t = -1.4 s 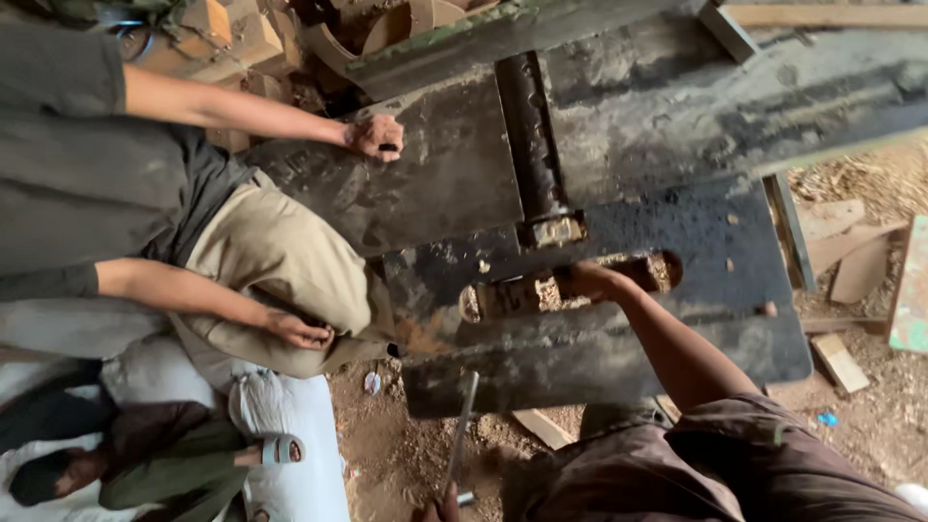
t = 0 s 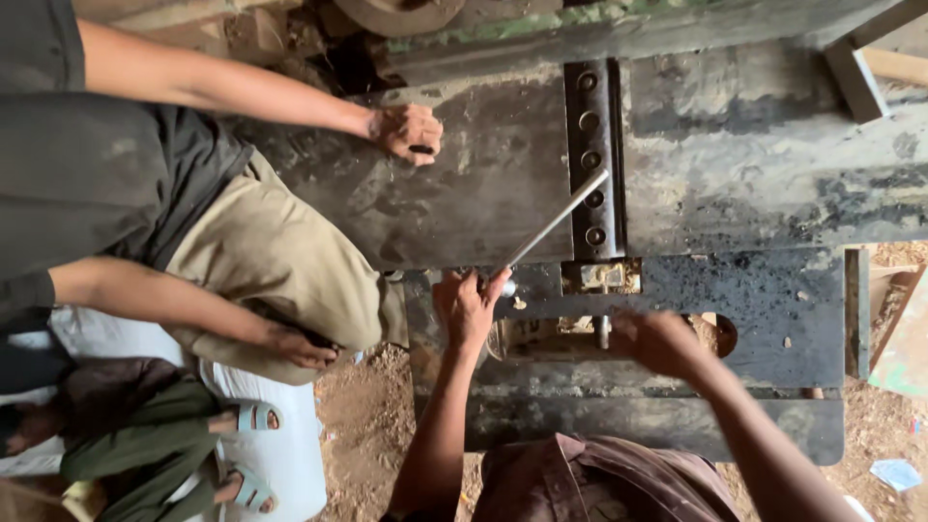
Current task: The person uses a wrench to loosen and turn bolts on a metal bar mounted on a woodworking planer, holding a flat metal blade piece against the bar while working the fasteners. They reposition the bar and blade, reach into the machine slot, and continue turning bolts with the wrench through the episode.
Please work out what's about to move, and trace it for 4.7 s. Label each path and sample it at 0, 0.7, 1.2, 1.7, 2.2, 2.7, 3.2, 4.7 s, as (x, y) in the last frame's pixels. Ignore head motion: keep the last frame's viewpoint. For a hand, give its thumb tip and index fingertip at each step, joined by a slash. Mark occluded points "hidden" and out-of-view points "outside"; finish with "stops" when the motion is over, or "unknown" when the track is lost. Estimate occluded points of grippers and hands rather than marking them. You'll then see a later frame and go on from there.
steel sliding T-handle socket wrench: (545, 232) (657, 196) (651, 193) (650, 190) (658, 184) (656, 172) (652, 183) (603, 164)
cylindrical planer cutter bar with bolts: (592, 160) (592, 160) (592, 160) (592, 160) (592, 160) (592, 160) (606, 153) (616, 169)
left hand: (509, 273)/(480, 287) (599, 211)/(590, 196) (591, 207)/(586, 194) (571, 222)/(560, 210) (591, 204)/(586, 200) (582, 222)/(576, 215) (567, 228)/(572, 221) (583, 183)/(551, 189)
right hand: (607, 327)/(598, 328) (644, 207)/(642, 195) (598, 213)/(603, 188) (619, 205)/(611, 186) (625, 201)/(615, 183) (623, 209)/(625, 188) (618, 218)/(609, 207) (610, 176)/(669, 158)

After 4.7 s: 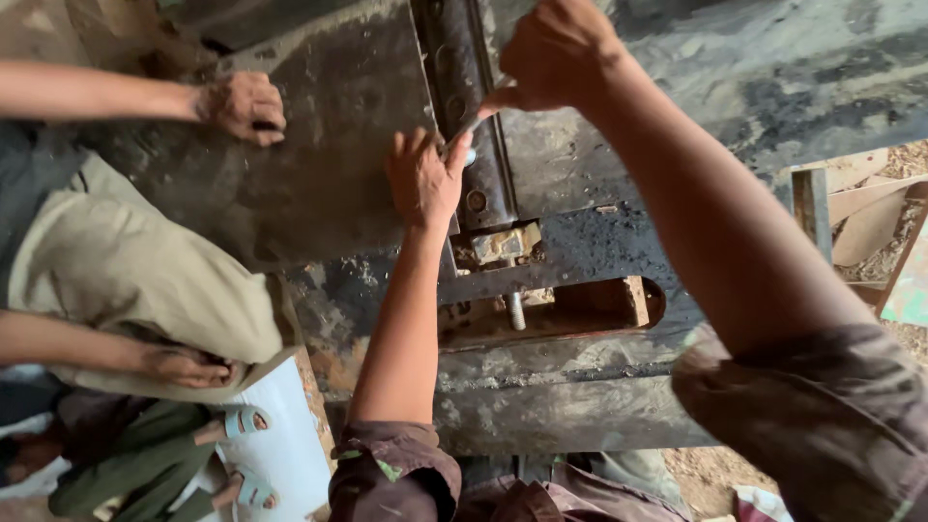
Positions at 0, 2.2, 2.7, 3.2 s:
steel sliding T-handle socket wrench: (487, 107) (480, 93) (527, 163) (500, 167)
left hand: (469, 134)/(441, 147) (468, 132)/(434, 146) (500, 199)/(467, 210) (493, 198)/(459, 204)
right hand: (492, 120)/(561, 87) (482, 103)/(530, 56) (512, 179)/(566, 150) (500, 184)/(560, 148)

